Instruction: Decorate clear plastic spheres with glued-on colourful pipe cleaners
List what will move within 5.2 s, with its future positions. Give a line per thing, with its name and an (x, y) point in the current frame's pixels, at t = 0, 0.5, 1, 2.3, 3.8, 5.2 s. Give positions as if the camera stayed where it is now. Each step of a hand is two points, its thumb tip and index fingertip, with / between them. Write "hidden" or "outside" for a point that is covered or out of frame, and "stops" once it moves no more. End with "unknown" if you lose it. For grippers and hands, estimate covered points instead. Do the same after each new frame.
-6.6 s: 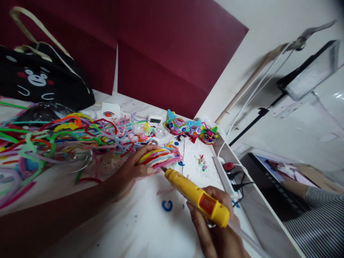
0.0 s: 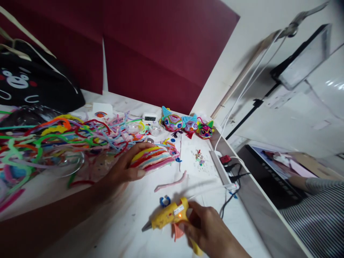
clear plastic shell covered in striped pipe cleaners: hidden (154, 165) (155, 166) (156, 172) (165, 151) (169, 150)
right hand: (179, 222)/(184, 218) (178, 175)/(178, 172) (175, 170)/(176, 178) (171, 181)/(174, 161) (182, 150)/(178, 140) (187, 148)/(182, 138)

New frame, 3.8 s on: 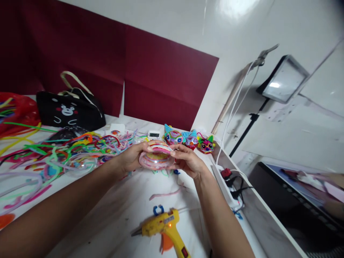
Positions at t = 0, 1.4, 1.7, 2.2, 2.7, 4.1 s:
clear plastic shell covered in striped pipe cleaners: (157, 156) (160, 154) (161, 155) (161, 157) (159, 163) (157, 155)
left hand: (151, 152)/(166, 145) (157, 154)/(166, 143) (158, 153)/(166, 142) (154, 165)/(168, 143) (151, 189)/(174, 148) (161, 179)/(168, 145)
right hand: (170, 154)/(170, 148) (173, 152)/(172, 146) (175, 151)/(173, 146) (175, 152)/(172, 148) (173, 156)/(171, 150) (174, 147)/(173, 145)

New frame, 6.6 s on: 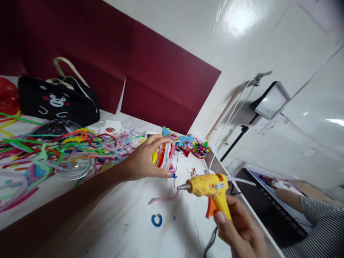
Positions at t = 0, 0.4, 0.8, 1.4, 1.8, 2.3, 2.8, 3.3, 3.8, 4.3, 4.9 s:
yellow hot glue gun: (210, 186) (219, 193) (214, 194) (212, 197) (211, 198) (210, 200) (208, 201) (222, 197) (172, 241) stops
clear plastic shell covered in striped pipe cleaners: (163, 155) (167, 160) (167, 162) (168, 163) (168, 163) (168, 163) (168, 164) (167, 162) (168, 162) (172, 167) (172, 168)
left hand: (171, 175)/(172, 143) (172, 183)/(176, 148) (173, 187)/(178, 150) (173, 187)/(179, 150) (173, 186)/(178, 151) (173, 188)/(179, 152) (173, 187)/(178, 151) (172, 185)/(178, 149) (171, 184)/(178, 150) (172, 191)/(182, 158) (172, 192)/(182, 159)
right hand: (217, 207)/(218, 200) (209, 205)/(219, 194) (204, 206)/(211, 200) (205, 208)/(210, 202) (206, 207)/(210, 199) unknown

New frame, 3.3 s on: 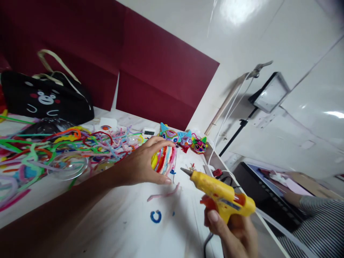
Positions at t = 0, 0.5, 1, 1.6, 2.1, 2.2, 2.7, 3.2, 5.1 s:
yellow hot glue gun: (220, 193) (170, 238) (170, 237) (170, 237) (170, 237) (170, 237) (170, 237) (170, 237) (209, 201)
clear plastic shell covered in striped pipe cleaners: (163, 159) (164, 159) (168, 164) (169, 165) (169, 166) (170, 166) (173, 169) (175, 164) (166, 155)
left hand: (169, 182)/(174, 146) (168, 182)/(175, 147) (169, 188)/(179, 154) (170, 189)/(179, 155) (171, 190)/(180, 154) (171, 190)/(180, 154) (172, 191)/(188, 162) (179, 190)/(179, 145) (171, 169)/(172, 142)
right hand: (212, 210)/(214, 200) (177, 254)/(176, 233) (181, 173)/(177, 176) (177, 173)/(178, 177) (177, 183)/(179, 177) (179, 183)/(178, 176) (187, 171)/(182, 170) (180, 176)/(182, 176) (223, 221)/(223, 204)

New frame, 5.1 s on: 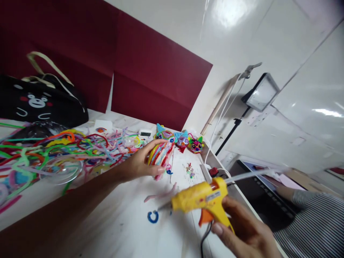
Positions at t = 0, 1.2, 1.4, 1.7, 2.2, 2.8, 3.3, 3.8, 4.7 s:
yellow hot glue gun: (202, 198) (210, 197) (210, 198) (210, 197) (210, 198) (209, 199) (205, 206) (202, 214) (167, 232)
clear plastic shell covered in striped pipe cleaners: (161, 156) (165, 165) (165, 165) (165, 165) (166, 166) (166, 166) (166, 166) (165, 166) (163, 160)
left hand: (165, 169)/(167, 143) (166, 185)/(173, 151) (166, 186)/(173, 151) (166, 187)/(174, 153) (167, 186)/(174, 153) (167, 184)/(173, 153) (166, 182)/(173, 153) (167, 181)/(173, 154) (164, 175)/(169, 148)
right hand: (216, 217)/(217, 201) (207, 213)/(215, 198) (207, 213)/(216, 197) (208, 211)/(214, 198) (208, 214)/(216, 197) (207, 215)/(212, 201) unknown

